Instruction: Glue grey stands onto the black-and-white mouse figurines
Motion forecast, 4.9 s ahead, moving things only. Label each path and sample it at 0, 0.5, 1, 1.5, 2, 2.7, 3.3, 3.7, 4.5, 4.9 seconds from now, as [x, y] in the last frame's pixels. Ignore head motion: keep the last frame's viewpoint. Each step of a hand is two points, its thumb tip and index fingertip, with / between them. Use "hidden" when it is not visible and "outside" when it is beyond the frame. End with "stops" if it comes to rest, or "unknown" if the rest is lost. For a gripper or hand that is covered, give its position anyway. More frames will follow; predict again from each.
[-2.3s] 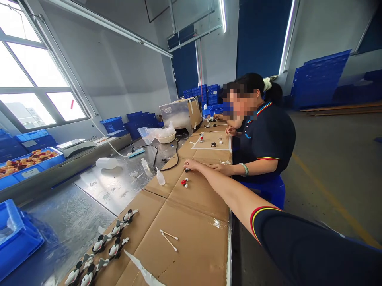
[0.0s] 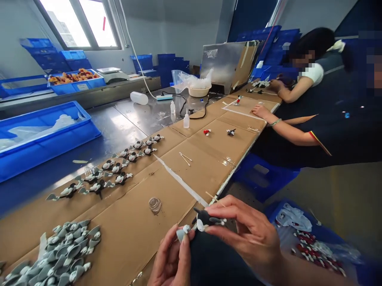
black-and-white mouse figurine: [206, 220] [200, 226] [199, 229] [198, 232] [199, 236] [205, 241] [204, 245] [205, 239] [202, 240] [199, 199]
grey cone-shaped stand: [183, 233] [182, 241] [183, 242] [184, 244] [186, 248] [188, 252] [187, 251] [187, 250] [184, 254] [180, 211]
thin wooden glue swab: [211, 196] [212, 211] [211, 214] [210, 216] [212, 219] [210, 216] [211, 226] [211, 218] [207, 220] [200, 177]
left hand: [187, 238]/[175, 228] [186, 244]/[176, 238] [187, 248]/[177, 239] [189, 248]/[176, 239] [185, 251]/[176, 240] [185, 249]/[181, 248] unknown
right hand: [209, 227]/[209, 215] [205, 238]/[203, 225] [204, 240]/[201, 227] [207, 242]/[202, 230] [208, 240]/[205, 235] [207, 252]/[201, 229] [209, 251]/[201, 238] [208, 249]/[202, 231] [204, 252]/[199, 231] [194, 205]/[194, 191]

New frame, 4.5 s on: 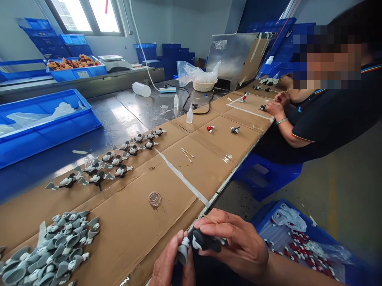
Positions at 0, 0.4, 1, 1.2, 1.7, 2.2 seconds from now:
black-and-white mouse figurine: [204, 240] [201, 198] [145, 158] [142, 158] [138, 157] [139, 158]
grey cone-shaped stand: [183, 251] [181, 208] [131, 165] [128, 166] hidden hidden
thin wooden glue swab: [210, 220] [204, 175] hidden hidden hidden hidden
right hand: [205, 252]/[202, 231] [197, 203]/[197, 189] [140, 162]/[142, 155] [135, 163]/[139, 156] [141, 159]/[148, 150] [187, 160]/[186, 155]

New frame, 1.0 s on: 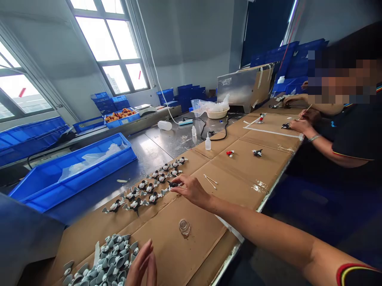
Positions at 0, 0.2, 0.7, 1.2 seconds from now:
right hand: [171, 189]/[173, 182] [168, 190]/[170, 183] [173, 186]/[177, 178] [212, 187]/[210, 182]

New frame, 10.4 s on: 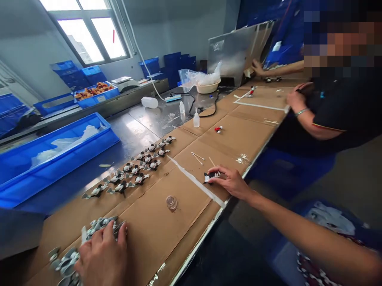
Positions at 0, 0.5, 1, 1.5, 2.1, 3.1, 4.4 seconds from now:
grey cone-shaped stand: hidden hidden [146, 239] [153, 244] [161, 236] [163, 228] [166, 224]
thin wooden glue swab: hidden hidden [215, 167] [188, 204] [176, 199] [174, 197] [170, 213]
right hand: [209, 177]/[209, 173] [212, 175]/[210, 166] [218, 180]/[206, 174] [199, 209]/[188, 206] [177, 199]/[174, 199] [172, 198]/[172, 199] [170, 210]/[171, 213]

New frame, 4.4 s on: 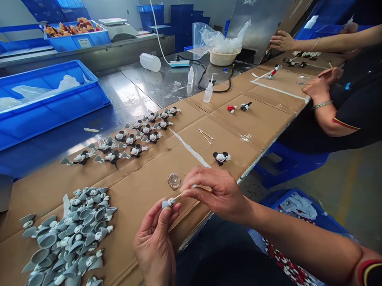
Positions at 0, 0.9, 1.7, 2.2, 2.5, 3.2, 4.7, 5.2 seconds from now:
black-and-white mouse figurine: [221, 157] [221, 157] [221, 157] [221, 157] [221, 157] [221, 157] [232, 180] [224, 206]
grey cone-shaped stand: [168, 204] [168, 204] [169, 203] [167, 203] [167, 204] [168, 203] [203, 208] [196, 216]
thin wooden glue swab: [181, 195] [182, 196] [181, 175] [178, 194] [178, 193] [179, 194] [232, 158] [230, 180]
left hand: [169, 204]/[163, 200] [168, 205]/[163, 200] [170, 204]/[164, 200] [168, 204]/[164, 200] [167, 204]/[164, 200] [168, 204]/[165, 199] [207, 209]/[192, 203] [200, 215]/[183, 212]
right hand: [182, 191]/[182, 195] [181, 193]/[180, 198] [178, 173]/[179, 177] [181, 189]/[180, 193] [179, 190]/[179, 195] [179, 193]/[177, 197] [231, 186]/[232, 172] [227, 212]/[232, 200]

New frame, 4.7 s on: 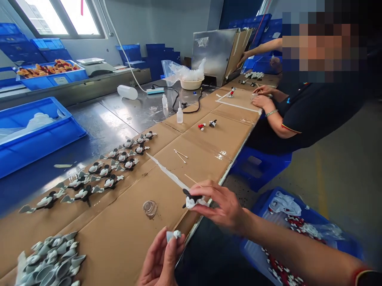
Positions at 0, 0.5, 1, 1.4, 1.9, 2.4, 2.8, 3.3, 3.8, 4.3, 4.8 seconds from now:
black-and-white mouse figurine: [193, 200] [182, 231] [179, 235] [178, 237] [179, 242] [180, 245] [179, 245] [179, 245] [182, 228] stops
grey cone-shaped stand: [173, 235] [163, 246] [164, 252] [165, 254] [168, 260] [169, 261] [167, 261] [166, 261] [163, 252] stops
thin wooden glue swab: [192, 180] [186, 204] [182, 207] [183, 213] [188, 224] [189, 225] [189, 223] [185, 219] [180, 200] [179, 202] [176, 202]
left hand: [174, 236]/[165, 231] [165, 245]/[153, 245] [169, 255]/[154, 252] [170, 260]/[154, 257] [175, 261]/[160, 262] [176, 263]/[162, 261] [178, 259]/[162, 260] [177, 260]/[160, 260] [167, 262]/[151, 250] [169, 252]/[154, 250] [168, 249]/[153, 249]
right hand: [193, 206]/[191, 193] [186, 236]/[182, 225] [184, 239]/[182, 232] [184, 242]/[182, 238] [191, 244]/[187, 247] [191, 247]/[188, 252] [188, 248]/[187, 249] [187, 247]/[184, 246] [180, 244]/[176, 219] [178, 247]/[176, 222] [176, 244]/[173, 222]

